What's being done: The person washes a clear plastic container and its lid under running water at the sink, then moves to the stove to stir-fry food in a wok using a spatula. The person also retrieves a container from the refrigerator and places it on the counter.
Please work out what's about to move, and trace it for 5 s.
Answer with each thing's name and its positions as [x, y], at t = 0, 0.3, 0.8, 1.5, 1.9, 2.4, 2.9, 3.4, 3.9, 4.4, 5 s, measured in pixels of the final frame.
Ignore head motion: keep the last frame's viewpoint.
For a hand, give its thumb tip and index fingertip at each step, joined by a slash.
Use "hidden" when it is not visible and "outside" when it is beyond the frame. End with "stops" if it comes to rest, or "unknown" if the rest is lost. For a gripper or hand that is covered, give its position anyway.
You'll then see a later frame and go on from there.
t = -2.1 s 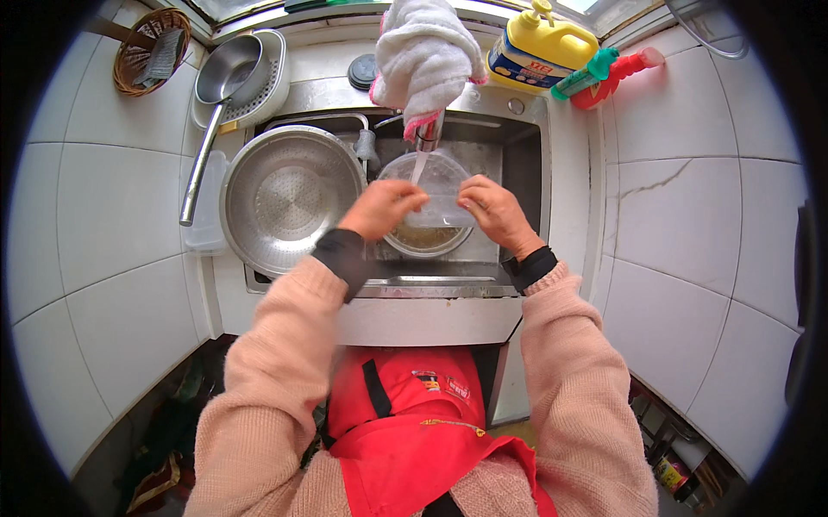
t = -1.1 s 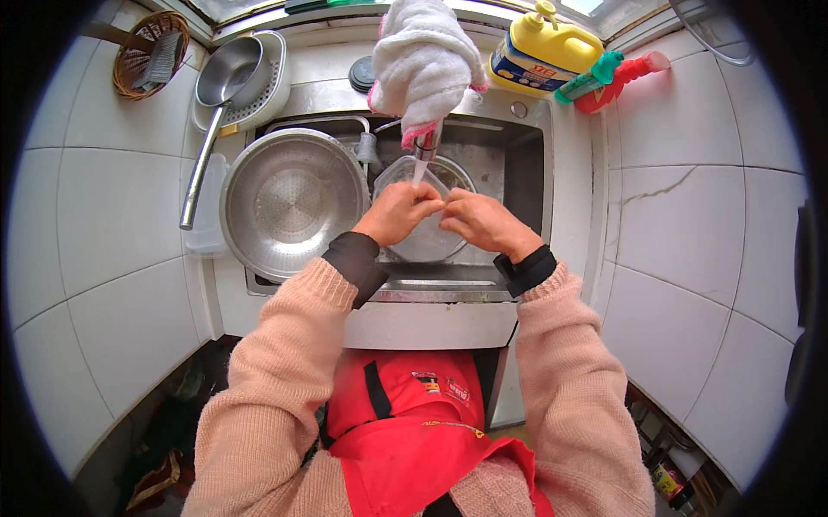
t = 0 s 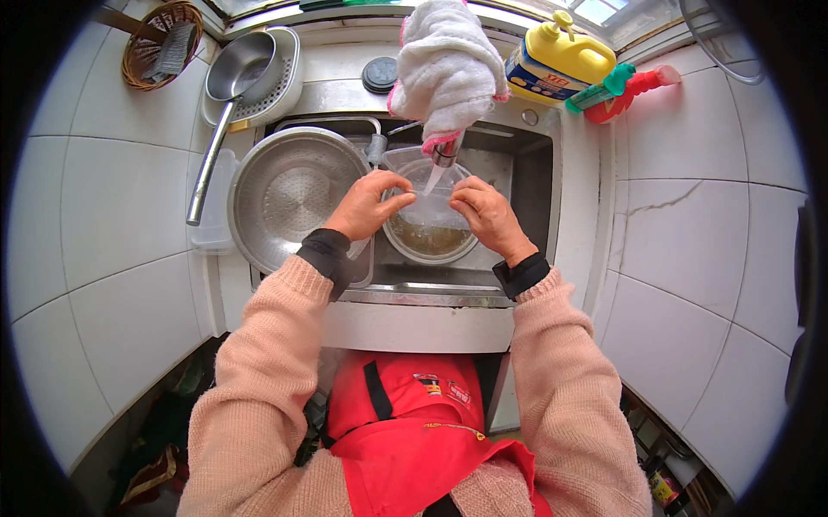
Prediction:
clear plastic container: [424, 191] [407, 185] [424, 211] [422, 198] [427, 210] [413, 201] [409, 199] [365, 197] [379, 215] [371, 227] [432, 206]
clear plastic lid: [422, 174] [404, 162] [422, 179] [413, 168] [436, 179] [494, 167] [482, 181] [426, 187] [443, 202] [409, 181] [477, 245]
left hand: [411, 201]/[409, 193] [396, 191]/[395, 187] [397, 204]/[400, 191] [411, 219]/[403, 189] [439, 245]/[410, 183] [395, 189]/[389, 178] [371, 177]/[401, 184] [334, 186]/[346, 185] [357, 204]/[356, 201] [354, 217]/[345, 214] [392, 186]/[418, 183]
right hand: [452, 204]/[454, 202] [439, 200]/[441, 198] [441, 213]/[448, 214] [441, 205]/[449, 204] [437, 190]/[441, 203] [504, 198]/[514, 165] [501, 206]/[514, 179] [423, 216]/[413, 199] [485, 202]/[478, 185] [440, 200]/[435, 192] [499, 225]/[489, 225]

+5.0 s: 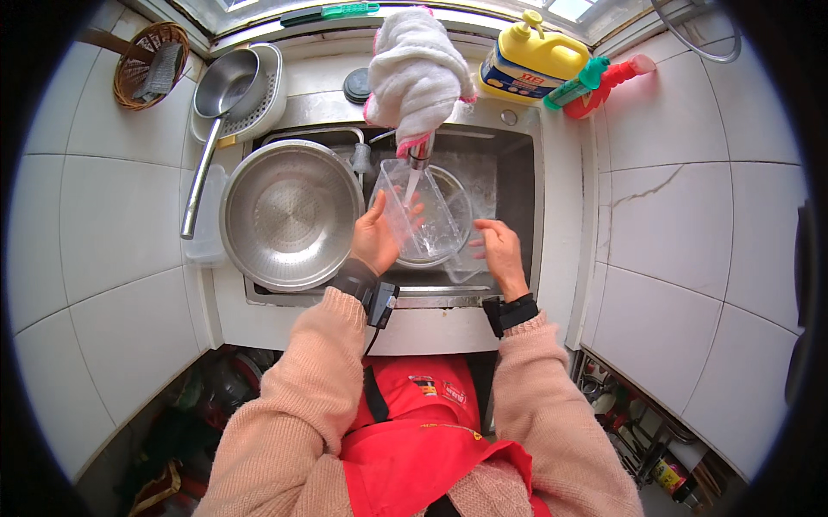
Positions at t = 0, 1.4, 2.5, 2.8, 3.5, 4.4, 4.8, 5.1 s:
clear plastic container: [417, 211] [407, 215] [424, 200] [419, 202] [418, 198] [475, 229] [486, 239] [527, 308]
clear plastic lid: [463, 246] [430, 258] [491, 226] [479, 233] [463, 234] [557, 246] [545, 359] [508, 472]
left hand: [377, 193]/[403, 188] [369, 130]/[372, 135] [405, 213]/[393, 189] [416, 214]/[411, 198] [387, 213]/[380, 182] [396, 206]/[429, 172] [416, 184]/[465, 172] [480, 233]/[524, 229]
right hand: [484, 225]/[474, 225] [442, 227]/[445, 233] [505, 240]/[505, 229] [495, 244]/[494, 233] [480, 245]/[493, 226] [547, 290]/[550, 288] [527, 383]/[536, 390] [488, 480]/[486, 485]

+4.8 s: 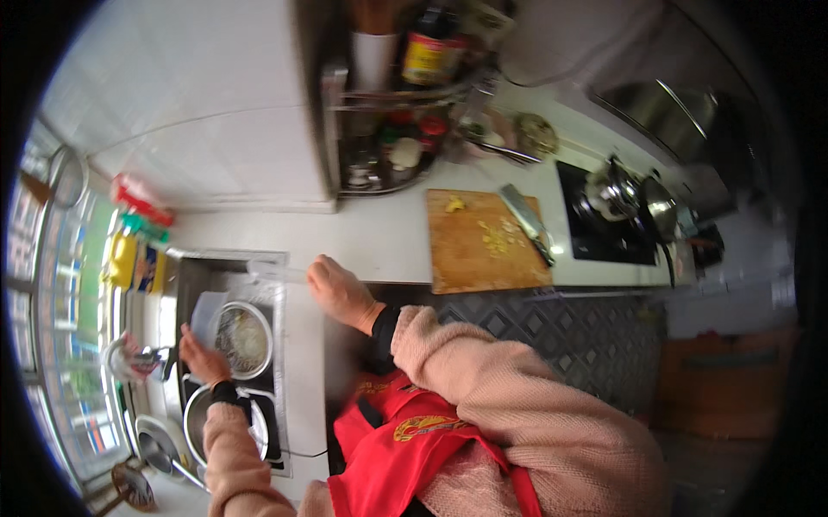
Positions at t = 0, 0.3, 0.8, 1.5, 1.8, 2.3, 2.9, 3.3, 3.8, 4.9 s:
clear plastic container: [207, 319] [245, 290] [595, 308] [678, 323] [685, 307] [677, 268] [670, 262] [691, 262] [691, 262] hidden
clear plastic lid: [278, 273] [450, 277] [628, 343] [673, 382] [688, 350] [697, 312] [684, 272] [682, 265] hidden hidden
left hand: [201, 351]/[184, 323] [220, 313]/[207, 287] [570, 311]/[557, 298] [673, 325]/[660, 329] [678, 302]/[669, 304] [667, 276]/[664, 272] [659, 269]/[655, 268] [684, 265]/[679, 266] [665, 311]/[658, 311] [682, 251]/[675, 234]
right hand: [314, 279]/[314, 273] [470, 295]/[479, 296] [628, 357]/[627, 358] [671, 394]/[670, 392] [689, 361]/[687, 358] [698, 323]/[695, 323] [687, 281]/[684, 279] [689, 272]/[685, 272] [684, 269]/[683, 267] [652, 199]/[651, 193]

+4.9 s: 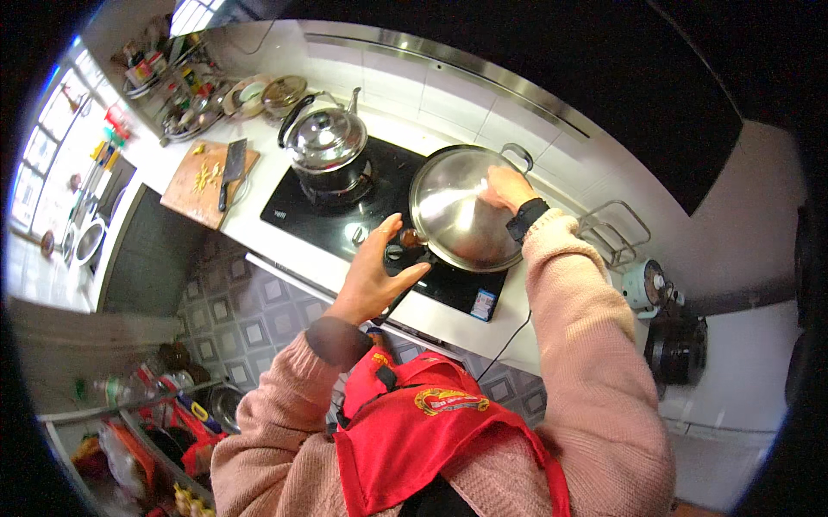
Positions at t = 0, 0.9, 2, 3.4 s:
steel wok lid: [468, 207] [568, 215] [637, 203] [617, 208]
metal spatula with wooden handle: [411, 239] [425, 240] [439, 254] [547, 239]
left hand: [421, 270]/[396, 221] [429, 252]/[429, 228] [412, 266]/[411, 252] [415, 300]/[406, 277]
right hand: [483, 191]/[494, 184] [596, 238]/[608, 225] [630, 229]/[641, 226] [575, 254]/[571, 253]

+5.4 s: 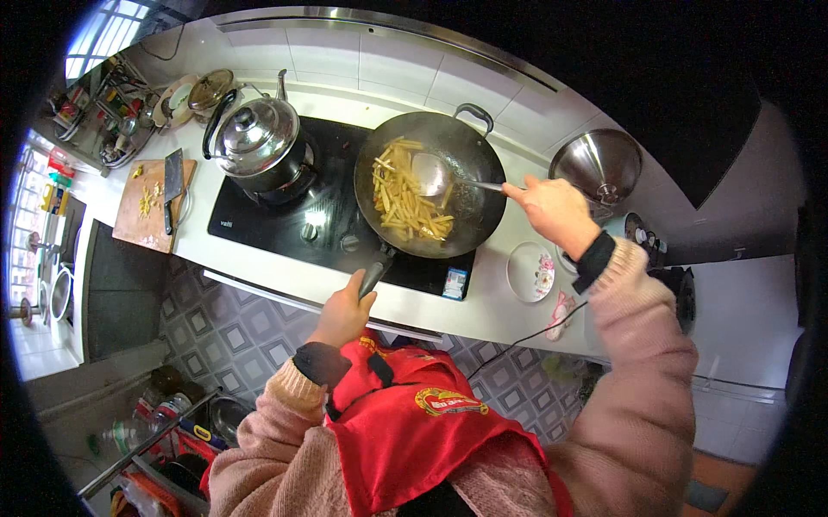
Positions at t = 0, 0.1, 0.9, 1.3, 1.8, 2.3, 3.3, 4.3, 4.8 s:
metal spatula with wooden handle: [476, 184] [479, 185] [454, 193] [475, 196] [467, 178] [436, 213] [493, 204] [453, 197] [509, 192]
yellow vegetable strips: [404, 196] [404, 196] [411, 177] [410, 187] [400, 187] [400, 173] [425, 190] [418, 170] [418, 184]
right hand: [533, 200]/[514, 188] [541, 204]/[522, 191] [500, 221]/[493, 205] [532, 213]/[513, 203] [528, 198]/[510, 184] [475, 243]/[469, 229] [528, 244]/[519, 239] [502, 218]/[495, 210] [559, 208]/[548, 201]

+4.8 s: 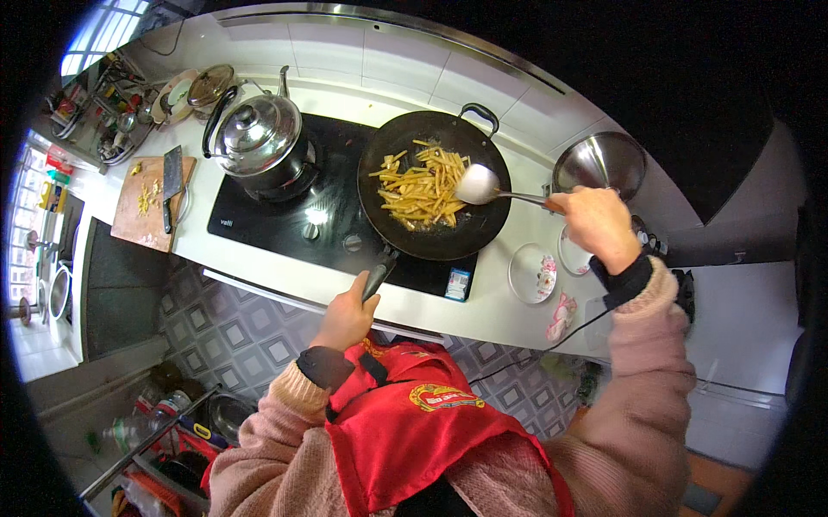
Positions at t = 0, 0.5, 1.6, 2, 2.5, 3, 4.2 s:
metal spatula with wooden handle: [515, 195] [526, 212] [470, 207] [476, 216] [447, 236] [495, 261] [454, 205]
yellow vegetable strips: [422, 185] [415, 187] [424, 193] [424, 194] [438, 192] [432, 193] [426, 195]
right hand: [564, 213]/[554, 205] [566, 224]/[555, 214] [486, 232]/[471, 239] [494, 253]/[477, 258] [483, 284]/[478, 280] [532, 305]/[530, 319] [462, 241]/[453, 249]

